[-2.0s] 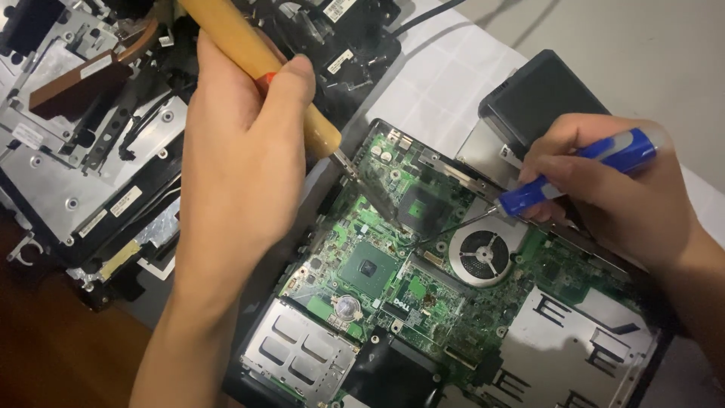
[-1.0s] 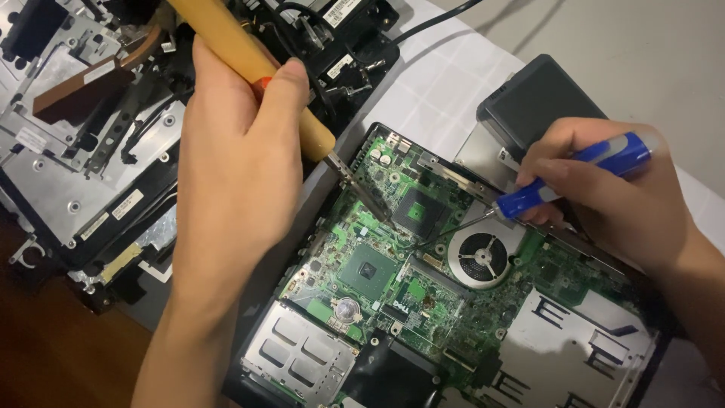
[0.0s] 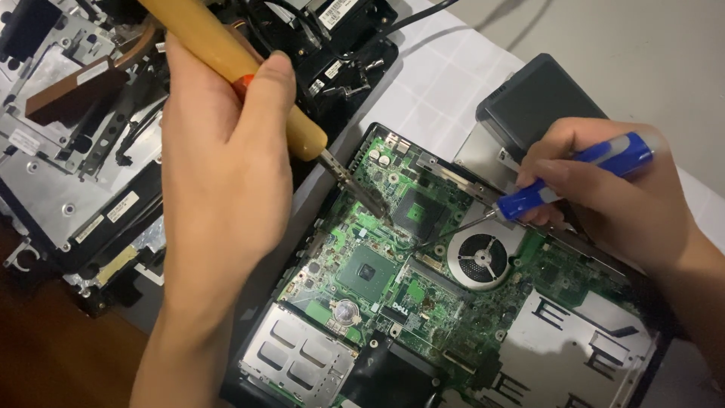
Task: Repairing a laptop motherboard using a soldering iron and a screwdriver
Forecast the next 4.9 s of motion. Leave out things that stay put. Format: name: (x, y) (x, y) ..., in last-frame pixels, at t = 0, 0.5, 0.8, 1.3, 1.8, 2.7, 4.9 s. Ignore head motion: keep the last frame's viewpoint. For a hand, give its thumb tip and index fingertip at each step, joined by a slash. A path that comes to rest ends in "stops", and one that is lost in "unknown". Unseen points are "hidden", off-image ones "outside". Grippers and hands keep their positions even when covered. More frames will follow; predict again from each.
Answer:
soldering iron with wooden handle: (276, 107) (294, 113) (295, 113) (292, 112) (283, 111) (271, 109) (293, 147)
blue-handled screwdriver: (537, 195) (537, 195) (535, 195) (536, 196) (536, 196) (535, 199) (577, 145)
left hand: (268, 64)/(252, 69) (291, 74)/(276, 87) (294, 73)/(276, 86) (290, 73)/(272, 86) (278, 69)/(256, 78) (266, 69)/(242, 76) (300, 117)/(259, 116)
right hand: (533, 165)/(525, 185) (535, 167)/(524, 187) (533, 168)/(524, 186) (535, 169)/(527, 191) (534, 168)/(524, 187) (532, 171)/(526, 191) (595, 115)/(589, 136)

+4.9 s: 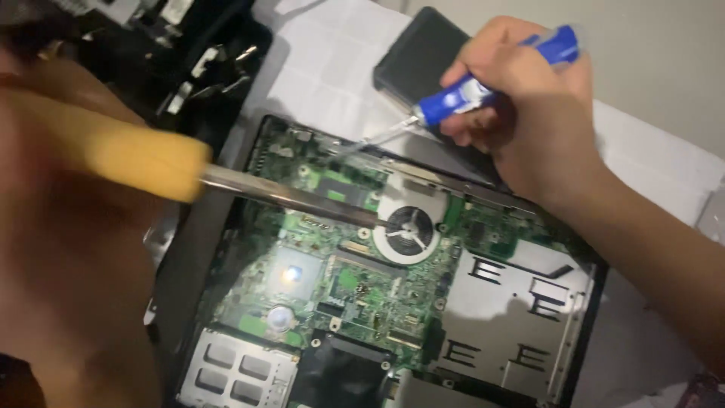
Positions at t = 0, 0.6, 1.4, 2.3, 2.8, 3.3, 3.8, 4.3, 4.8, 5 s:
soldering iron with wooden handle: (159, 161) (304, 203) (315, 208) (320, 208) (317, 207) (314, 203) (339, 192) (339, 181) (227, 173) (190, 168)
blue-handled screwdriver: (459, 97) (459, 49) (469, 40) (464, 42) (463, 44) (463, 43) (457, 39) stops
left hand: (148, 128)/(111, 135) (315, 208)/(297, 169) (332, 214)/(318, 179) (339, 212)/(324, 182) (335, 211)/(320, 180) (334, 212)/(319, 177) (348, 208)/(341, 175) (352, 191)/(344, 159) (245, 147)/(226, 151) (176, 116)/(160, 131)
right hand: (468, 63)/(468, 86) outside/(459, 40) outside/(464, 32) outside/(461, 31) outside/(460, 32) outside/(461, 31) outside/(462, 29) outside/(466, 22) outside/(469, 20) outside/(471, 19)

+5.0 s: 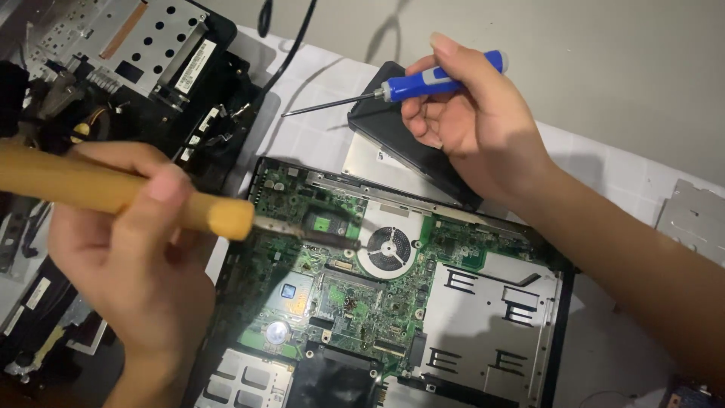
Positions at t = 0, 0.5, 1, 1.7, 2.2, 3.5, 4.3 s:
soldering iron with wooden handle: (187, 209) (132, 175) (164, 191) (179, 192) (177, 192) (214, 213) (244, 208)
blue-handled screwdriver: (402, 88) (404, 88) (404, 84) (405, 83) (403, 83) (567, 285) (533, 319)
left hand: (176, 172)/(165, 182) (53, 163)/(97, 159) (116, 164)/(133, 169) (126, 160)/(145, 164) (122, 162)/(144, 166) (201, 191)/(198, 189) (253, 179)/(243, 182)
right hand: (441, 41)/(413, 76) (445, 40)/(416, 74) (444, 36)/(418, 71) (444, 38)/(418, 72) (443, 38)/(418, 72) (613, 284)/(584, 267) (567, 319)/(536, 303)

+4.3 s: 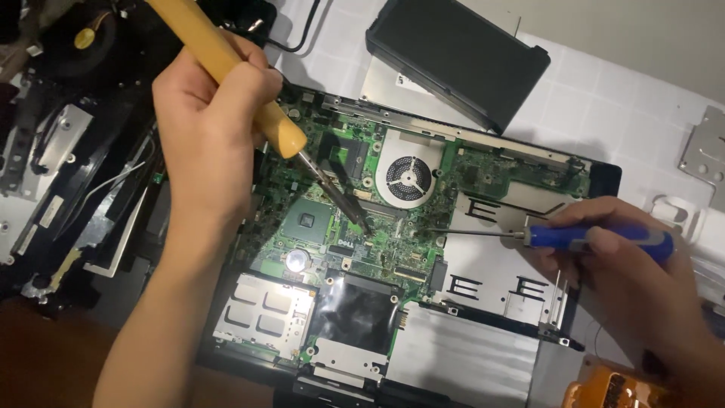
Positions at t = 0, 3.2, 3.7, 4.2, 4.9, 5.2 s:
soldering iron with wooden handle: (263, 111) outside hidden outside (676, 35) (696, 28)
blue-handled screwdriver: (553, 237) (512, 281) stops
left hand: (271, 78)/(262, 82) outside unknown

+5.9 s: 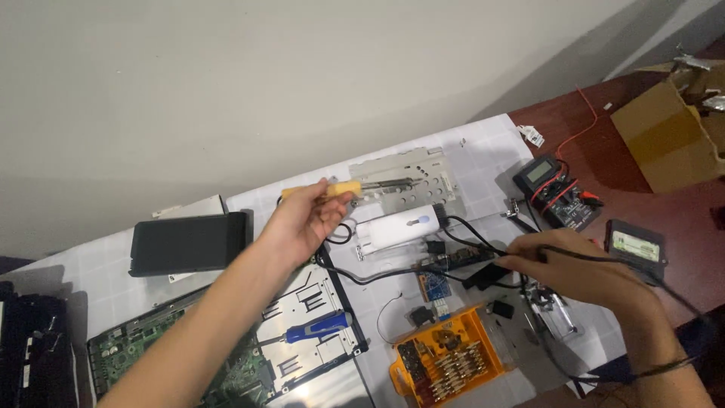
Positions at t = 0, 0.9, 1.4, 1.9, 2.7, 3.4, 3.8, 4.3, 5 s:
blue-handled screwdriver: (305, 331) (305, 331) (305, 331) (305, 331) (308, 329) (302, 328) (308, 323) (314, 324) (330, 314)
left hand: (325, 182)/(333, 191) (336, 203)/(329, 180) (322, 216)/(318, 193) (259, 302)/(259, 272) outside outside outside outside outside
right hand: (501, 261)/(514, 274) (561, 195)/(535, 182) (506, 230)/(495, 200) (379, 325)/(360, 301) (355, 329)/(333, 304) (349, 339)/(329, 308) (355, 330)/(337, 308) (360, 323)/(347, 299) (374, 299)/(364, 279)

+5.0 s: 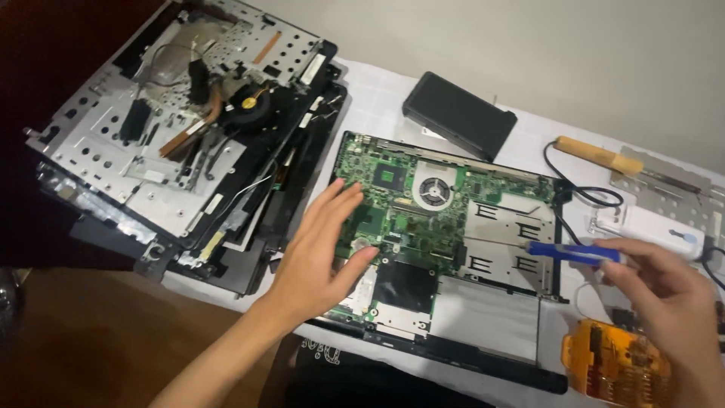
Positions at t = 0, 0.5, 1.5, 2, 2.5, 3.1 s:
blue-handled screwdriver: (549, 250) (572, 217) (567, 220) (570, 225) (618, 259) (608, 312)
black laptop speakers with wires: (136, 119) (136, 119) (136, 119) (158, 22) (391, 73) (368, 195)
left hand: (370, 246)/(361, 195) (284, 222)/(294, 191) (268, 178)/(256, 167) (173, 49)/(159, 19) (381, 130)/(376, 64) (363, 222)/(378, 198)
right hand: (606, 266)/(600, 245) (626, 193)/(598, 182) (610, 184)/(569, 185) (608, 188)/(584, 190) (624, 193)/(586, 195) (570, 237)/(561, 264)

